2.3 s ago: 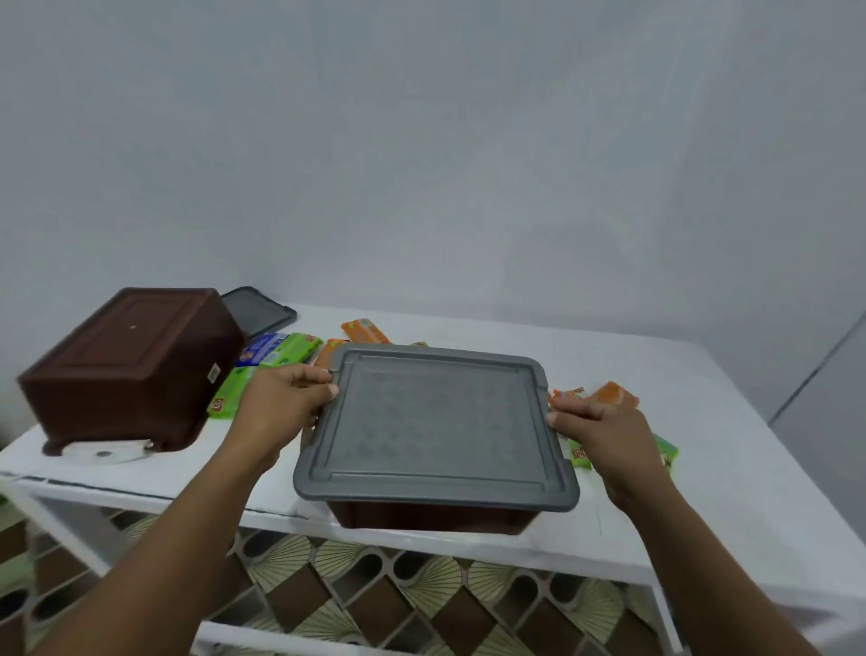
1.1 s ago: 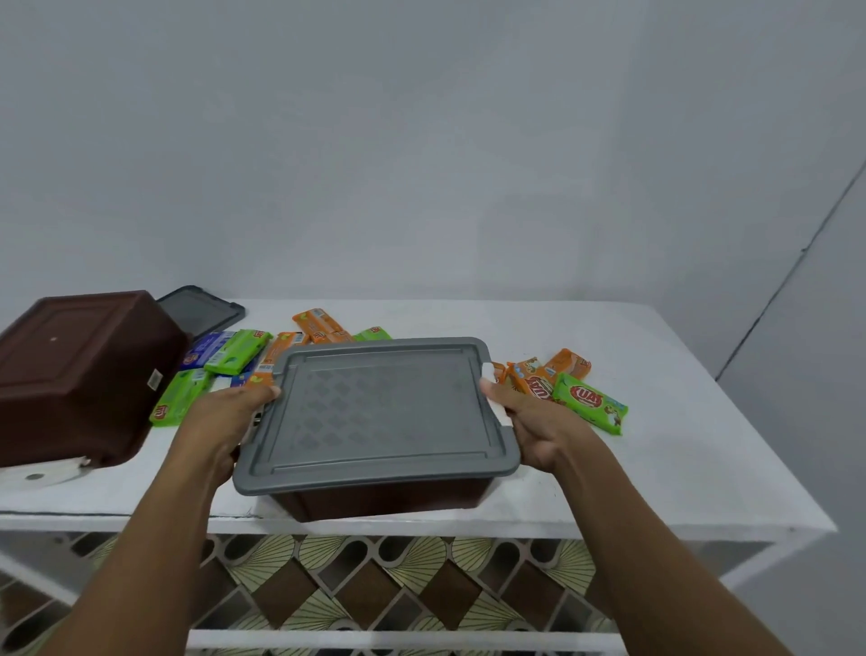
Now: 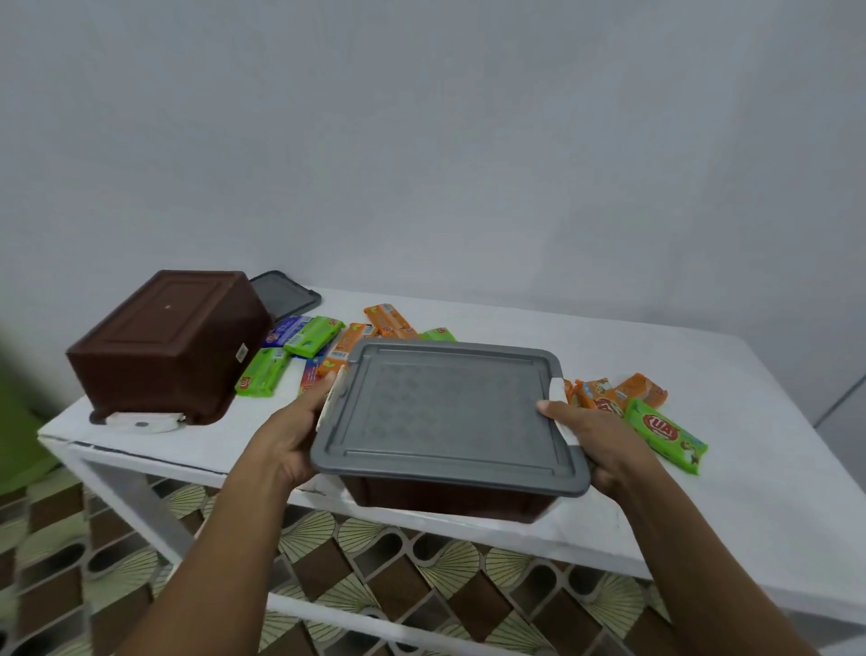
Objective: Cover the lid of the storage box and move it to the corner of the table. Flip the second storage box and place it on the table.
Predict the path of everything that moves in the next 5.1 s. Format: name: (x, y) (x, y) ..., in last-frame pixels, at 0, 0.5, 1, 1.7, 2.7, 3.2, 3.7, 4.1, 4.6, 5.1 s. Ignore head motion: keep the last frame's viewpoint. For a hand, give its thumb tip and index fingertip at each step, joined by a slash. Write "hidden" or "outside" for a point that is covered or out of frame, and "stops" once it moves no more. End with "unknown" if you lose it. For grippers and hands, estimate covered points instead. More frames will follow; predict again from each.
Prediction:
brown storage box with gray lid: (449, 425) (452, 427) (454, 422) (519, 313) (523, 351) (560, 299) stops
open brown storage box: (169, 349) (169, 349) (169, 349) (169, 349) (169, 349) (169, 349) (169, 349) (169, 349) (198, 364) (183, 306)
left hand: (348, 373)/(364, 392) (366, 378)/(357, 390) (360, 357)/(364, 371) (437, 232)/(426, 254) (494, 252)/(482, 279) (474, 222)/(468, 229) (349, 219)/(351, 216) (173, 245)/(170, 242) (86, 389)/(109, 314) (83, 301)/(84, 244)
right hand: (534, 406)/(536, 410) (536, 406)/(539, 413) (555, 371)/(545, 399) (621, 251)/(619, 286) (622, 266)/(620, 297) (601, 226)/(607, 230) (420, 223)/(419, 207) (246, 246)/(241, 227) (178, 304)/(196, 261) (202, 220)/(230, 234)

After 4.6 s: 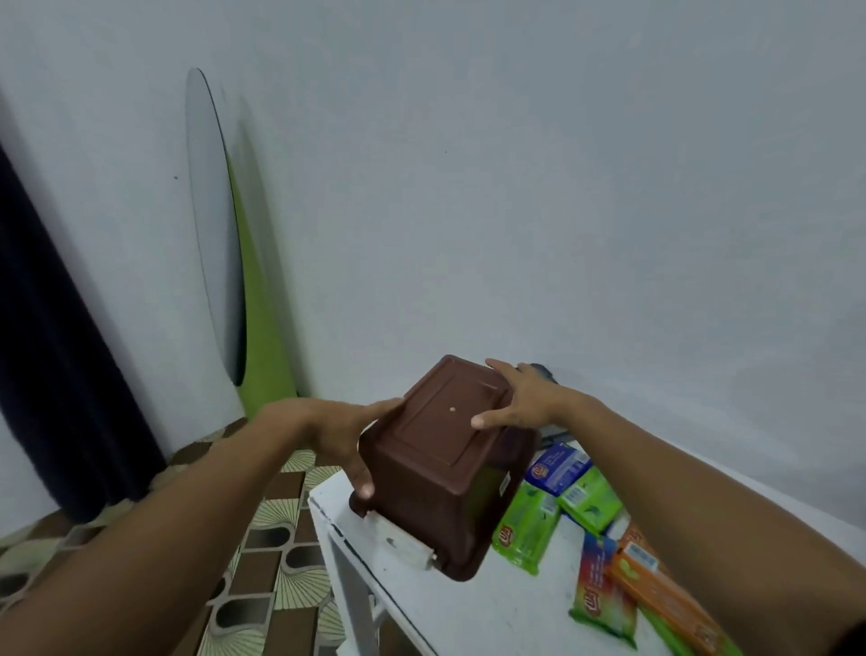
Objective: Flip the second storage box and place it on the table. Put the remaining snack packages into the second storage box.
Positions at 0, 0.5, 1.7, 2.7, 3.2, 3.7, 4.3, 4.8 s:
open brown storage box: (447, 463) (459, 403) outside outside outside outside outside outside
left hand: (367, 499)/(400, 400) (398, 405)/(411, 335) (788, 574)/outside outside outside outside (779, 590)/(795, 592) outside
right hand: (472, 422)/(488, 359) (531, 335)/(543, 347) outside outside outside outside outside outside

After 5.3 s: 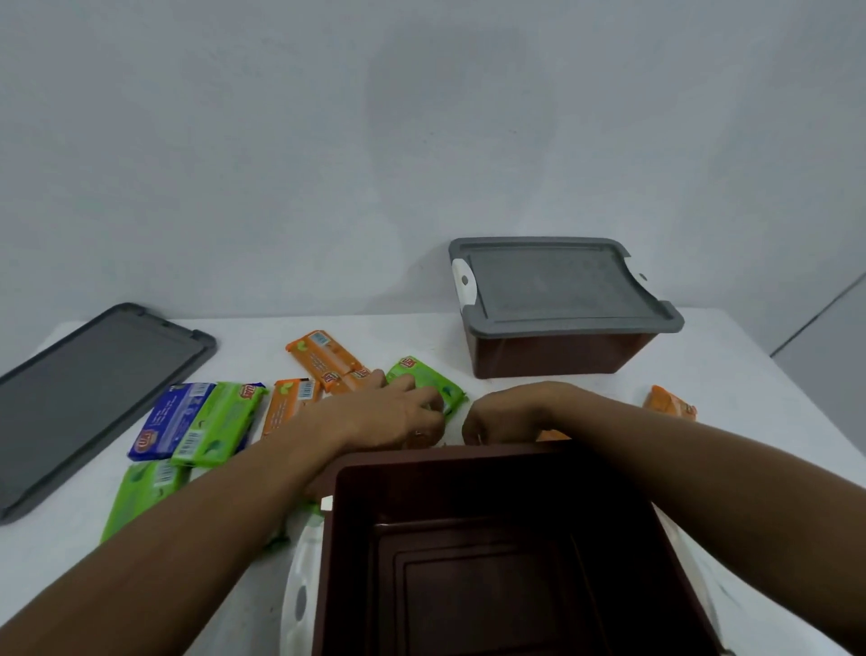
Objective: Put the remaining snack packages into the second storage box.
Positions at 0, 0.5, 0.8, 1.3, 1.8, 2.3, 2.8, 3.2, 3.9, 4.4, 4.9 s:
orange snack packet: hidden (419, 429) (415, 373) (417, 462) (430, 581) (446, 564) (435, 551) (437, 540) stops
orange snack packet: hidden (467, 412) (481, 356) (557, 433) (548, 552) (527, 543) (509, 552) (512, 538) (523, 547) stops
orange snack packet: (355, 383) (355, 383) (355, 383) (355, 383) (355, 383) (355, 383) (355, 383) (355, 383) (355, 383) (355, 383) (366, 414)
left hand: (415, 438)/(440, 432) (416, 431)/(418, 426) (414, 404)/(410, 379) (451, 490)/(460, 479) (433, 648)/(445, 573) (439, 616)/(457, 503) (431, 587)/(410, 534) (437, 578)/(407, 517) (372, 401)/(375, 403) (339, 392)/(364, 400) (340, 426)/(366, 397)
right hand: (484, 452)/(481, 455) (467, 425)/(467, 410) (471, 355)/(463, 346) (554, 465)/(520, 439) (541, 557)/(516, 535) (524, 544)/(494, 515) (544, 592)/(547, 562) (541, 581)/(533, 518) (456, 418)/(469, 419) (418, 384)/(422, 385) (417, 425)/(423, 377)

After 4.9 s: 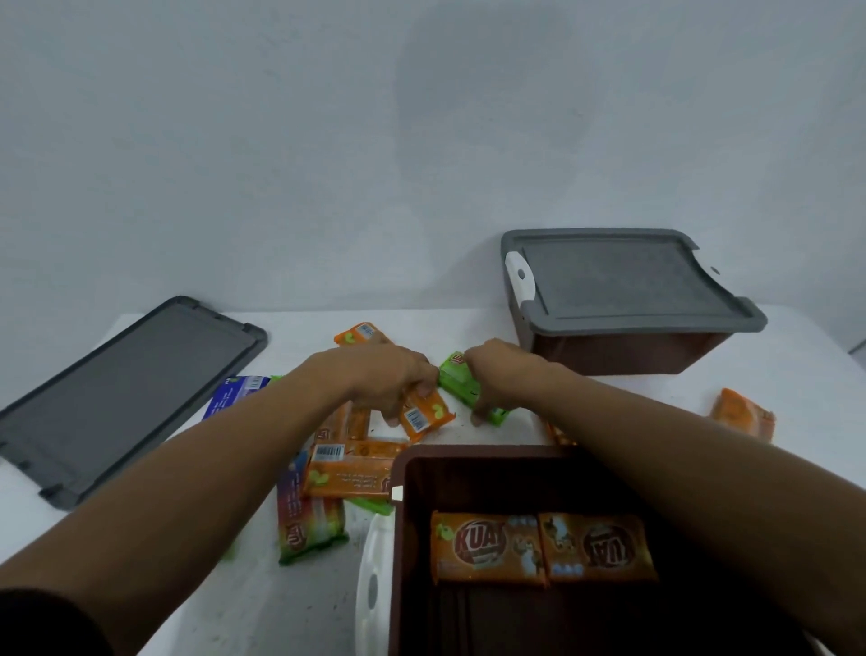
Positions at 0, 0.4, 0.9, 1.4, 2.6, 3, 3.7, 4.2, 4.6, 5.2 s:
orange snack packet: (422, 411) (429, 395) (480, 379) (551, 621) outside outside outside stops
green snack packet: (468, 384) (468, 373) (560, 386) (674, 561) outside outside outside stops
green snack packet: (372, 505) (372, 505) hidden hidden hidden hidden hidden hidden hidden (427, 414)
orange snack packet: (558, 433) (558, 433) (558, 433) hidden hidden hidden hidden hidden (564, 416) (532, 385)
left hand: (394, 423)/(420, 394) (418, 413)/(431, 379) (479, 370)/(487, 360) (537, 572)/(539, 548) (517, 618)/(530, 609) (522, 623)/(541, 616) (441, 429)/(468, 433) (407, 461)/(419, 455) (424, 477)/(441, 462) (450, 393)/(466, 387)
right hand: (472, 424)/(476, 374) (471, 377)/(477, 379) (543, 388)/(532, 389) (658, 559)/(632, 533) (618, 634)/(585, 630) (613, 620)/(583, 629) (588, 437)/(563, 435) (560, 443)/(536, 428) (561, 443)/(541, 416) (532, 413)/(513, 366)

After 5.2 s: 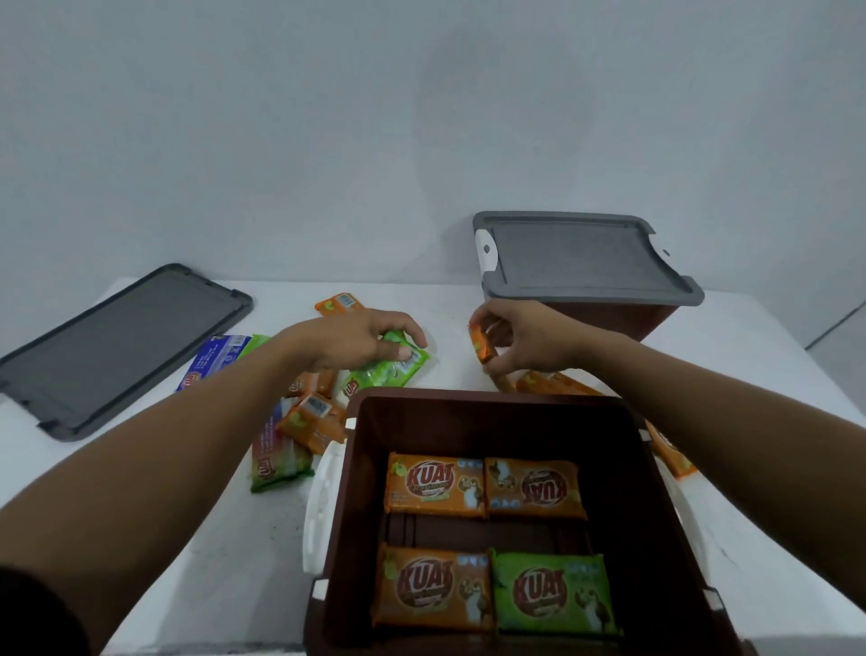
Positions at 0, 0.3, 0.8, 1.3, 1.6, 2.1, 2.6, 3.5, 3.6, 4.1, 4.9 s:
green snack packet: (388, 365) (389, 351) (408, 329) (443, 369) (445, 458) (464, 492) (451, 497) (452, 483) stops
orange snack packet: (486, 346) (487, 330) (529, 336) (580, 405) (564, 450) (540, 488) stops
orange snack packet: (315, 421) (315, 421) (315, 421) (315, 421) (315, 421) (315, 421) (315, 421) (315, 421) (315, 421) (306, 430) (377, 371)
orange snack packet: (555, 385) (555, 385) (555, 385) hidden hidden hidden hidden hidden hidden hidden (533, 371)
left hand: (411, 350)/(425, 345) (427, 345)/(434, 324) (433, 350)/(428, 287) (474, 374)/(475, 346) (456, 503)/(457, 437) (456, 545)/(465, 469) (414, 517)/(420, 492) (408, 357)/(418, 357) (398, 375)/(413, 379) (346, 443)/(375, 403) (383, 380)/(389, 370)
right hand: (483, 370)/(470, 329) (486, 348)/(468, 281) (558, 366)/(566, 314) (618, 436)/(634, 390) (594, 480)/(612, 438) (561, 517)/(568, 487) (561, 520)/(563, 500) (541, 367)/(543, 367) (542, 379)/(532, 374) (523, 393)/(507, 390) (528, 389)/(519, 367)

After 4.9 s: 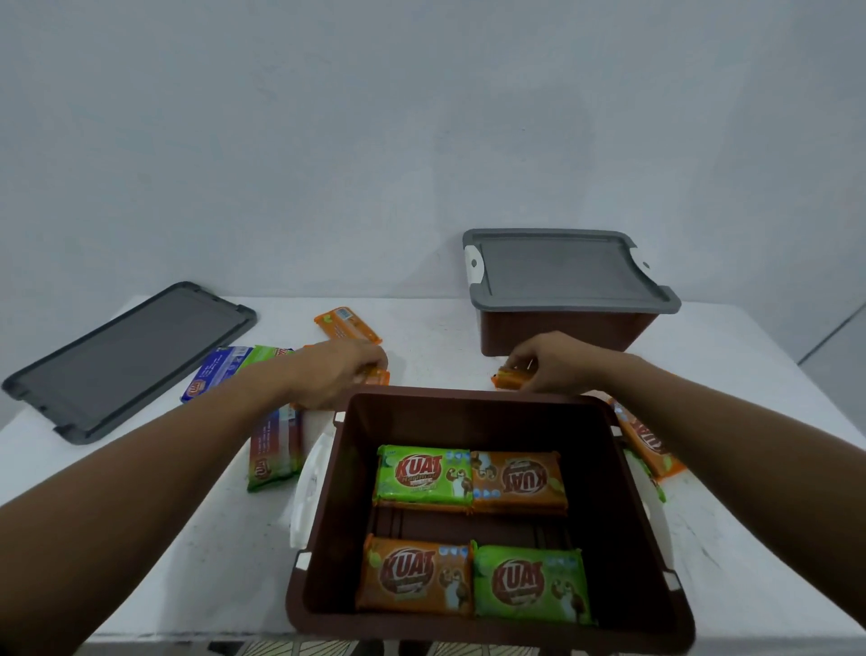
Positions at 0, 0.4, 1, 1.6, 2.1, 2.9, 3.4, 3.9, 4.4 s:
orange snack packet: (368, 376) (365, 330) (402, 423) (423, 529) (426, 543) stops
orange snack packet: (517, 376) (522, 334) (547, 425) (551, 539) (542, 563) (523, 565) (537, 575) (537, 575) hidden
left hand: (374, 384)/(381, 376) (390, 346)/(388, 310) (431, 436)/(449, 408) (454, 523)/(461, 511) (459, 539)/(468, 531) (430, 547)/(470, 517) (442, 350)/(440, 347) (324, 315)/(333, 319) (330, 368)/(311, 356)
right hand: (513, 393)/(505, 373) (519, 333)/(512, 335) (528, 397)/(506, 397) (522, 516)/(508, 512) (509, 551)/(494, 540) (519, 560)/(489, 540) (456, 350)/(455, 352) (367, 310)/(369, 311) (336, 325)/(344, 329)

